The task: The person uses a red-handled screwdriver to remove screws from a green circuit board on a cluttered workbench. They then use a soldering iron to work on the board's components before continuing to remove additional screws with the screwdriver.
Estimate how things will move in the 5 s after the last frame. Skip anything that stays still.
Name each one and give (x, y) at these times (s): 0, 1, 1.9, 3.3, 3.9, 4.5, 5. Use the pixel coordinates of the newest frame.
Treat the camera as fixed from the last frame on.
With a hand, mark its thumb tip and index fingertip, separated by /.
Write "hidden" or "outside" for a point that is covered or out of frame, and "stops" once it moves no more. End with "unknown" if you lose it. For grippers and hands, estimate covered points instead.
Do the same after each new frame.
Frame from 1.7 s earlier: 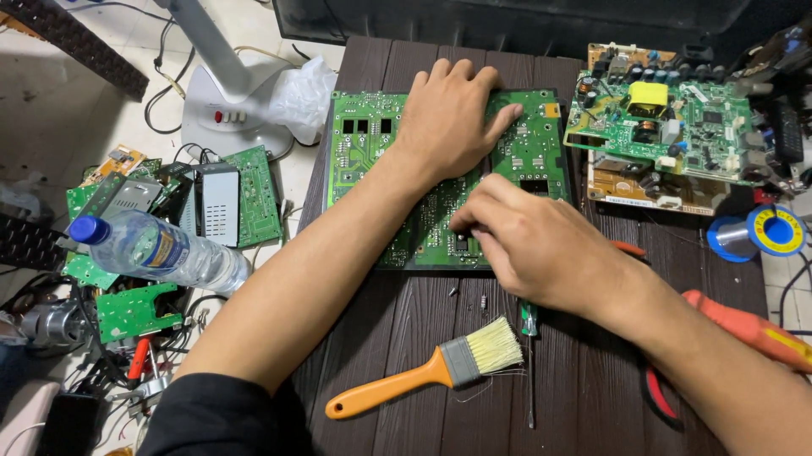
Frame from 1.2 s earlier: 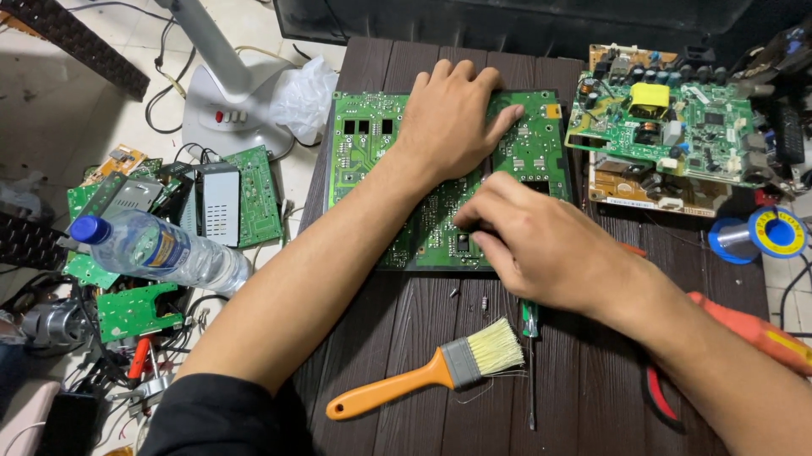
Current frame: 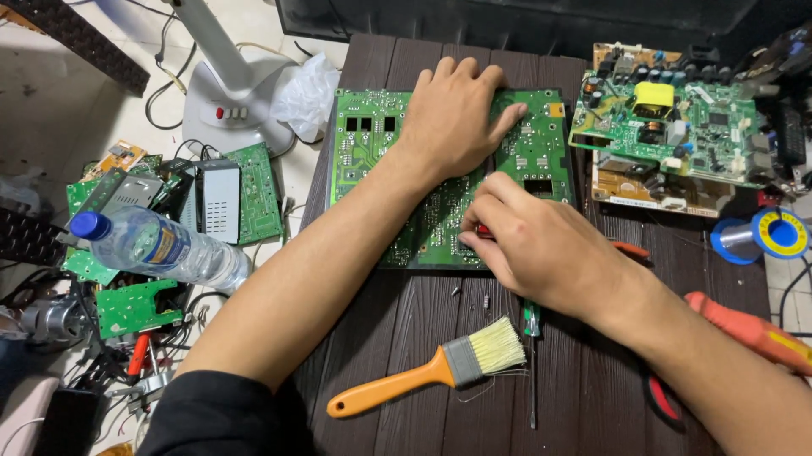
large green circuit board: (450, 180) (450, 181) (442, 153) (449, 166) (458, 185) (466, 191) (463, 193)
red-handled screwdriver: (483, 231) hidden (547, 221) (533, 205) (522, 214) stops
left hand: (524, 107)/(492, 88) (526, 108)/(493, 89) (536, 52)/(502, 33) (485, 49)/(466, 114) (556, 118)/(483, 163) (571, 126)/(496, 162) (571, 126)/(495, 168)
right hand: (466, 240)/(477, 228) (511, 230)/(506, 220) (502, 229)/(524, 221) (469, 240)/(488, 138) (462, 236)/(478, 165) (459, 239)/(479, 170) (462, 242)/(485, 167)

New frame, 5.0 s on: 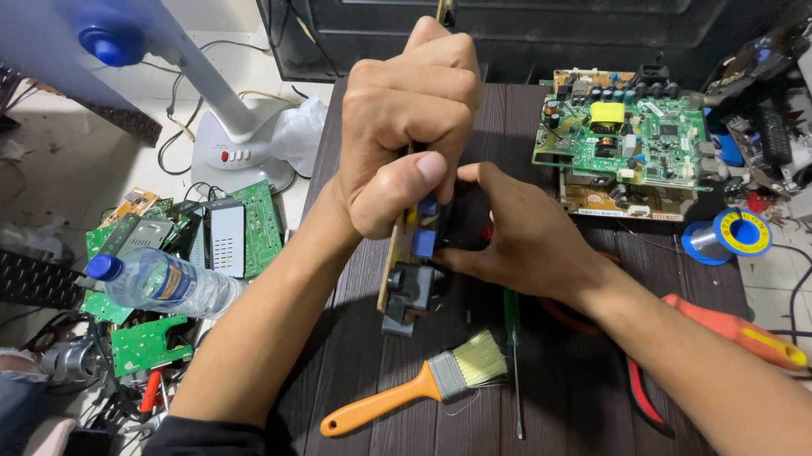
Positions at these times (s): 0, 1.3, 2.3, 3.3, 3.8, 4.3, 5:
large green circuit board: (420, 213) (424, 211) (428, 187) (409, 168) (416, 174) stops
red-handled screwdriver: (487, 233) (480, 240) (493, 231) (502, 241) (469, 294) (481, 260) (474, 205)
left hand: (444, 157)/(426, 191) (453, 155)/(432, 186) (424, 79)/(425, 145) (437, 44)/(423, 75) (451, 56)/(443, 94) stops
right hand: (437, 258)/(453, 188) (434, 255)/(448, 194) (444, 237)/(435, 174) (452, 238)/(447, 234) (435, 301)/(431, 295) (434, 268)/(438, 271) (437, 213)/(437, 210)

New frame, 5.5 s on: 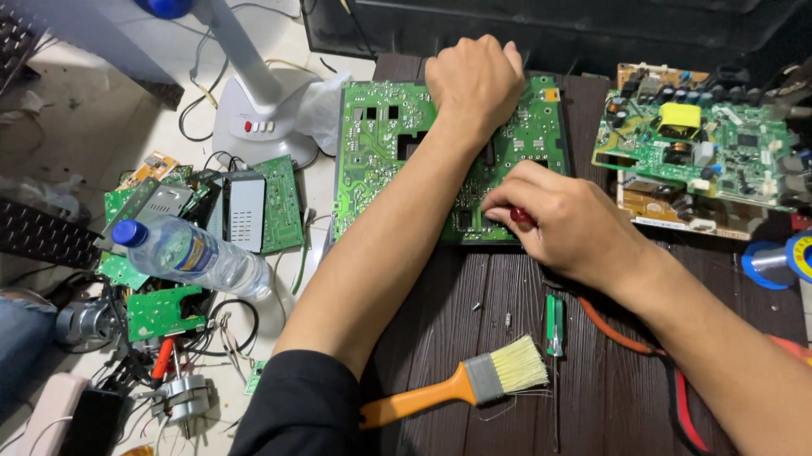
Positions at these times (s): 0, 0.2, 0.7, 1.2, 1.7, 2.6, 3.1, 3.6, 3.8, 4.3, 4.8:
red-handled screwdriver: (521, 217) (525, 221) (548, 195) (572, 188) (560, 196) (536, 166) (515, 147) (523, 153) (530, 154) (520, 150) (523, 157)
right hand: (491, 216)/(489, 208) (489, 218)/(484, 207) (532, 201)/(507, 189) (577, 184)/(578, 178) (553, 191)/(555, 192) (518, 166)/(520, 156) (488, 163)/(524, 99) (501, 168)/(543, 133) (516, 164)/(574, 135) (489, 166)/(544, 120) (520, 174)/(535, 142)

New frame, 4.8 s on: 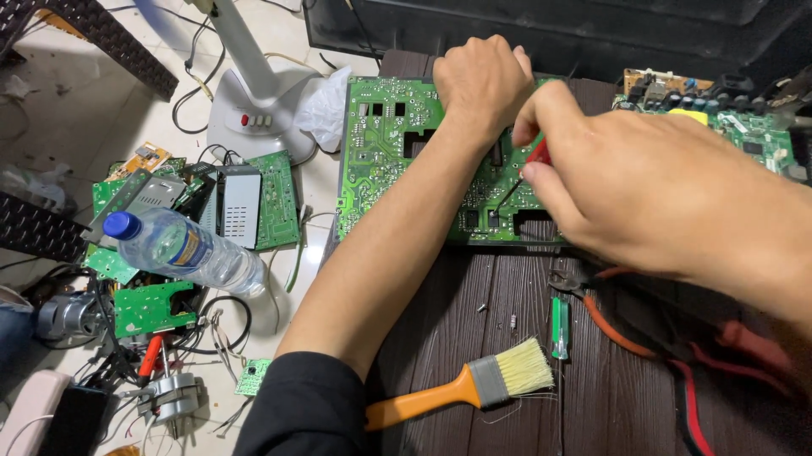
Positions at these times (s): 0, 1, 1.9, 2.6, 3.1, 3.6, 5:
red-handled screwdriver: (535, 157) (532, 149) (528, 164) (526, 165) (530, 178) hidden (537, 175)
right hand: (532, 174)/(547, 142) (504, 161)/(578, 139) (502, 187)/(537, 144) (497, 179)/(561, 134) (525, 194)/(571, 161) (494, 180)/(570, 150) (525, 192)/(573, 157)

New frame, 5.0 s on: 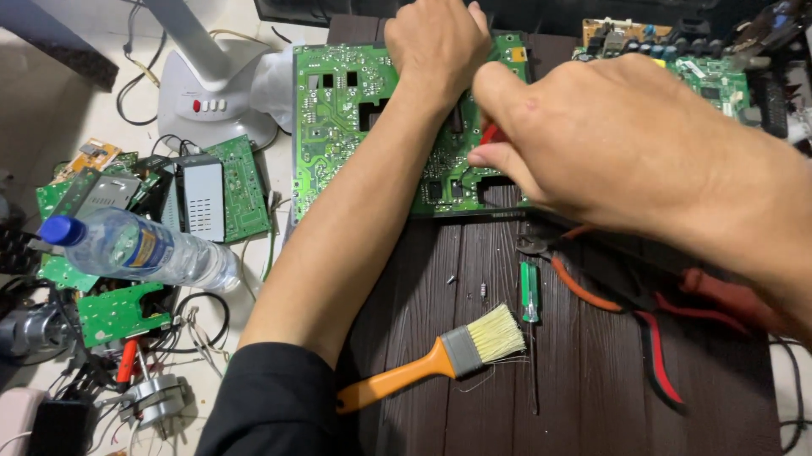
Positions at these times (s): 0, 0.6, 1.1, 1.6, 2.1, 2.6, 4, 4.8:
red-handled screwdriver: (490, 137) (468, 248) (481, 265) (452, 179) (445, 183) (499, 105) (459, 105) (458, 115)
left hand: (473, 3)/(451, 27) (466, 14)/(464, 51) (464, 20)/(465, 49) (467, 6)/(466, 45) (467, 3)/(466, 40) (471, 3)/(459, 20) (472, 3)/(459, 32) (472, 5)/(461, 34)
right hand: (479, 156)/(524, 114) (463, 262)/(459, 260) (451, 280)/(453, 274) (459, 167)/(463, 168) (458, 165)/(461, 173) (465, 110)/(447, 97) (426, 117)/(445, 61) (418, 142)/(442, 97)

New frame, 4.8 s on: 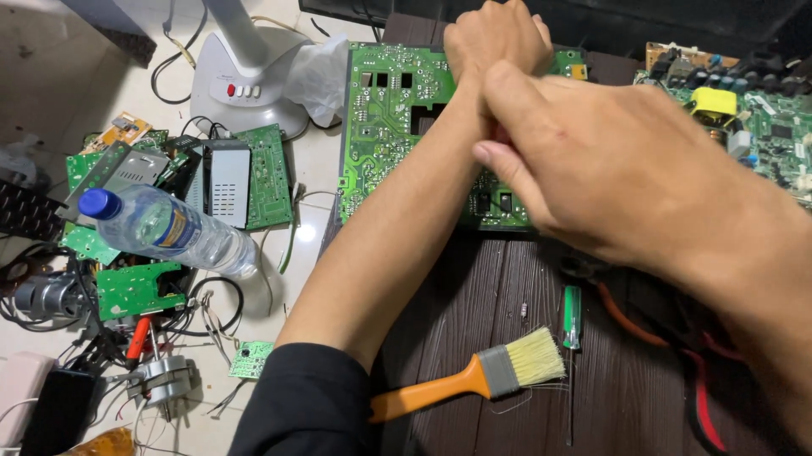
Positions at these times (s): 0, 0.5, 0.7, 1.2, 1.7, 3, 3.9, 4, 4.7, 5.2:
red-handled screwdriver: (532, 132) (527, 137) (526, 139) (525, 137) hidden (518, 139) (540, 142) (538, 142) (530, 138) (517, 139)
left hand: (533, 18)/(516, 45) (533, 18)/(512, 44) (532, 19)/(516, 50) (529, 19)/(512, 50) (536, 18)/(515, 42) (532, 20)/(514, 43) (533, 19)/(513, 35) (530, 19)/(511, 30) (534, 20)/(509, 34) (535, 22)/(516, 47)
right hand: (485, 155)/(515, 111) (467, 167)/(586, 155) (514, 168)/(556, 108) (500, 159)/(566, 111) (472, 168)/(573, 163) (502, 159)/(539, 91) (501, 158)/(599, 131) (499, 155)/(593, 132) (485, 149)/(576, 131) (486, 169)/(545, 75)

